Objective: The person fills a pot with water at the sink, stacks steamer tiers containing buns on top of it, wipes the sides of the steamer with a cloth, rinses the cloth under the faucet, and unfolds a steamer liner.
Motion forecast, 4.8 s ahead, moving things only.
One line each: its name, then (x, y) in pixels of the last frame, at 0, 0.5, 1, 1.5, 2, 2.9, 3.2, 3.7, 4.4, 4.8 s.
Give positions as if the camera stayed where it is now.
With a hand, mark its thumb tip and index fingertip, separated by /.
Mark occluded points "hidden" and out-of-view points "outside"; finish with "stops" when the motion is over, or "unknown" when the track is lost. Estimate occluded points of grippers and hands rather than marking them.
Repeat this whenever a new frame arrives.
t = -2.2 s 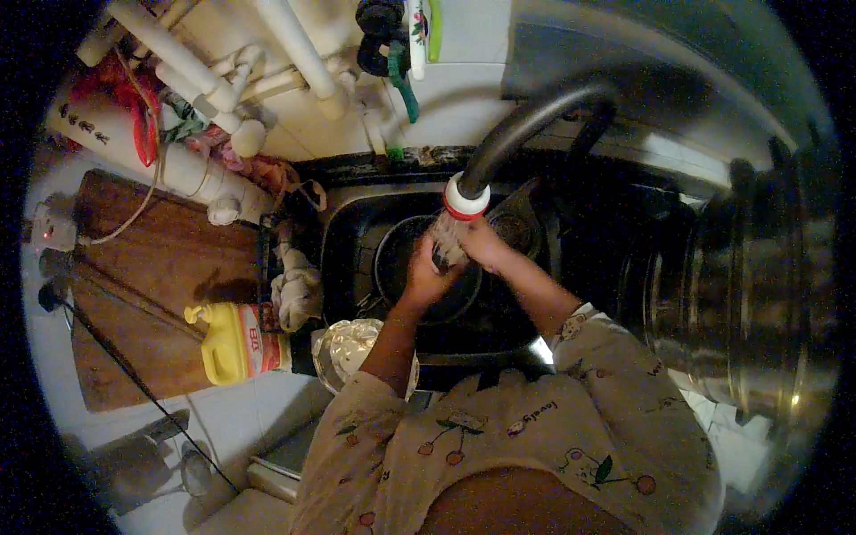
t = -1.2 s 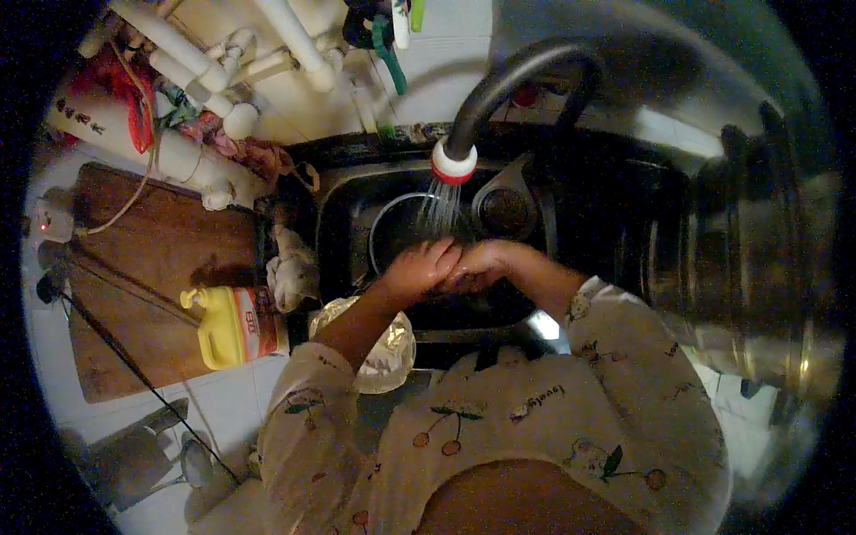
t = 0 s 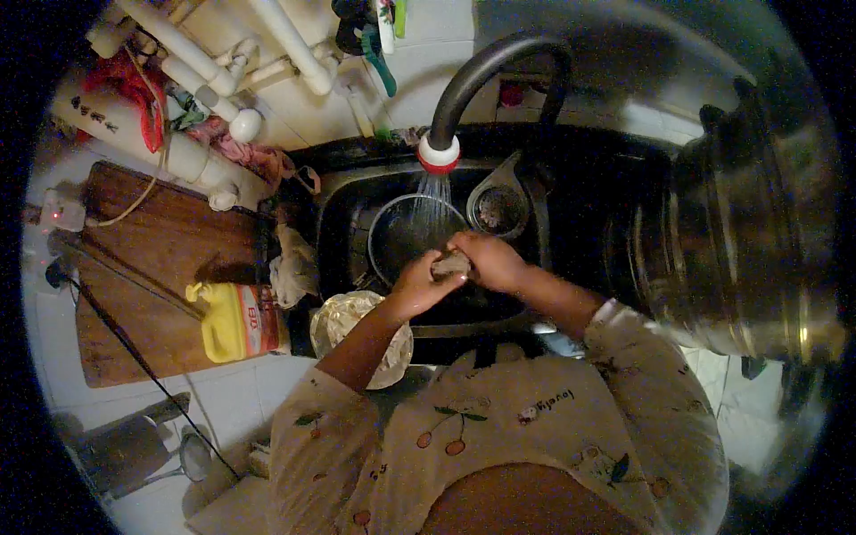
beige dishcloth: (451, 265) (443, 259) (385, 287) (321, 253) (331, 268) (202, 149) (240, 75) (248, 74) stops
left hand: (455, 276)/(447, 260) (401, 245)/(403, 238) (357, 240)/(352, 233) (264, 249)/(252, 218) (280, 277)/(277, 247) (150, 115)/(150, 116) (176, 44)/(206, 35) (378, 244)/(367, 232) (369, 254)/(365, 247) (368, 242)/(357, 239)
right hand: (463, 266)/(453, 246) (465, 279)/(464, 255) (438, 310)/(426, 262) (370, 253)/(362, 223) (353, 288)/(345, 257) (391, 304)/(379, 263) (447, 291)/(443, 268) (486, 278)/(487, 274) (501, 291)/(502, 285) (501, 294)/(500, 287)

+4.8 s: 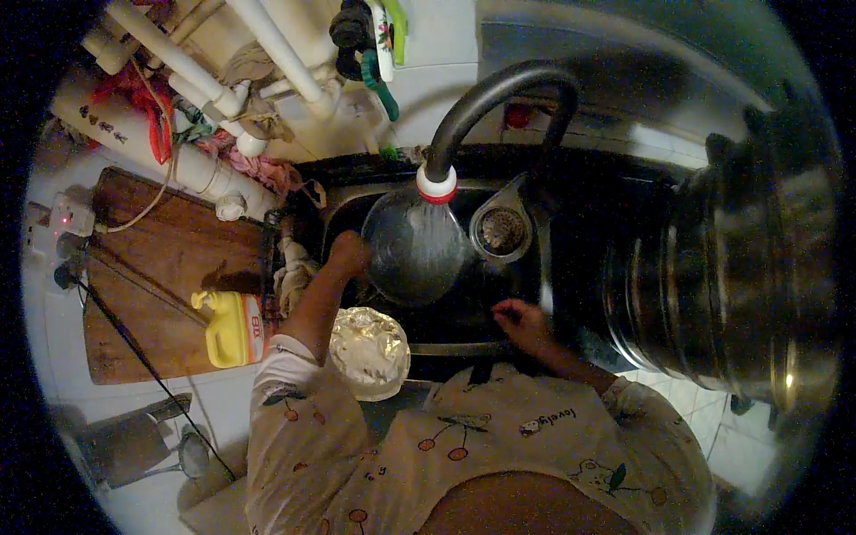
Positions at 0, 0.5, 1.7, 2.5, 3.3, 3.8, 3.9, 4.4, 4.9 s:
round steel bowl: (413, 247) (423, 222) (408, 232) (427, 266) (418, 255) stops
round foil dish: (365, 353) (365, 353) (365, 353) (365, 353) (363, 351) (342, 325) (311, 305) (267, 249) (267, 253)
left hand: (370, 258)/(360, 255) (377, 224)/(366, 221) (353, 219)/(342, 196) (391, 269)/(390, 268) (317, 356)/(303, 353) (327, 376)/(324, 372) (301, 364)/(301, 361) (255, 296)/(259, 289) (380, 318)/(383, 318)
right hand: (497, 317)/(497, 310) (500, 323)/(501, 315) (496, 325)/(495, 321) (489, 325)/(494, 300) (466, 334)/(469, 326) (464, 335)/(465, 326) (470, 336)/(471, 327) (491, 338)/(492, 330) (531, 347)/(535, 340)

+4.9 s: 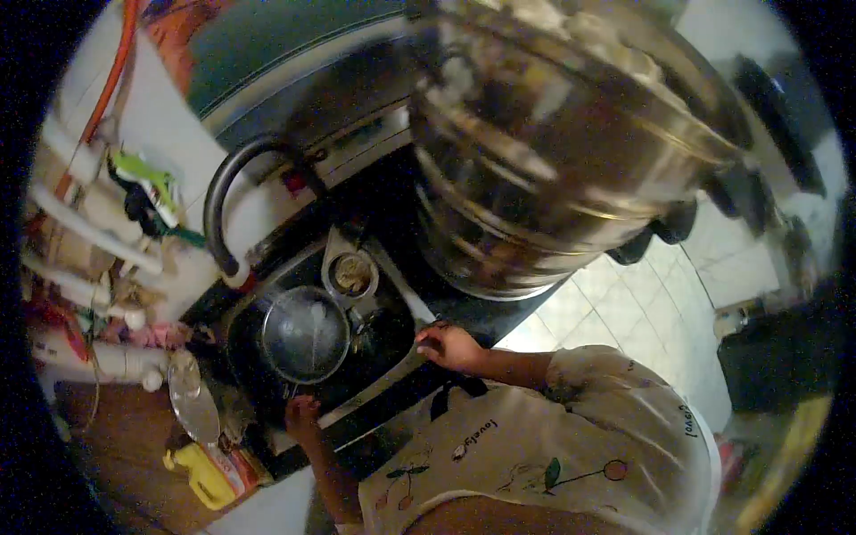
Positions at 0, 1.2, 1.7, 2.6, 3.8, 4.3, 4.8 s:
white silicone mat: hidden (564, 180) (564, 180) (563, 177) (651, 327) (431, 456) (325, 515)
long white rolling pin: hidden (617, 141) (598, 131) (605, 144) stops
left hand: (299, 401)/(303, 400) (571, 300)/(565, 302) (613, 242)/(606, 235) (554, 204)/(537, 203) (633, 338)/(625, 331) (377, 509)/(371, 494) outside
right hand: (422, 347)/(424, 340) (626, 247)/(625, 242) (611, 166)/(613, 160) (613, 175)/(613, 174) (692, 286)/(690, 283) (416, 413)/(391, 427) (162, 447)/(152, 441)

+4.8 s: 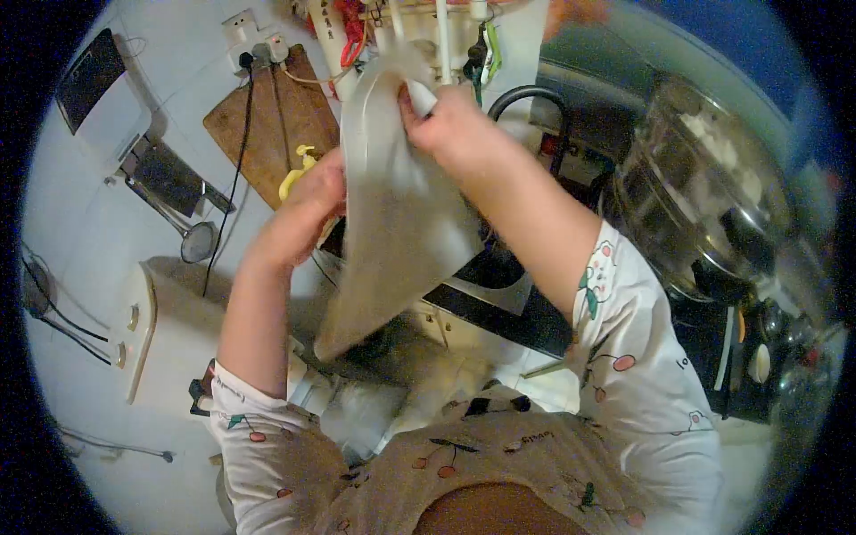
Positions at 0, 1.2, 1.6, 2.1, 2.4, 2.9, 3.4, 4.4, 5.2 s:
white silicone mat: (395, 207) (375, 143) (370, 143) (412, 121) (442, 121) (450, 134) (380, 151) (376, 161) (437, 220)
left hand: (356, 176)/(367, 155) (378, 64)/(377, 68) (407, 56)/(400, 59) (349, 59)/(338, 64) (354, 72)/(346, 81) (371, 69)/(361, 84) (350, 42)/(355, 58) (320, 45)/(329, 48) (379, 68)/(386, 69)
right hand: (429, 88)/(418, 87) (487, 177)/(496, 163) (395, 79)/(405, 61) (483, 50)/(485, 58) (501, 44)/(505, 47) (500, 59)/(503, 64) (416, 185)/(398, 175) (492, 284)/(472, 260) (564, 308)/(564, 295)

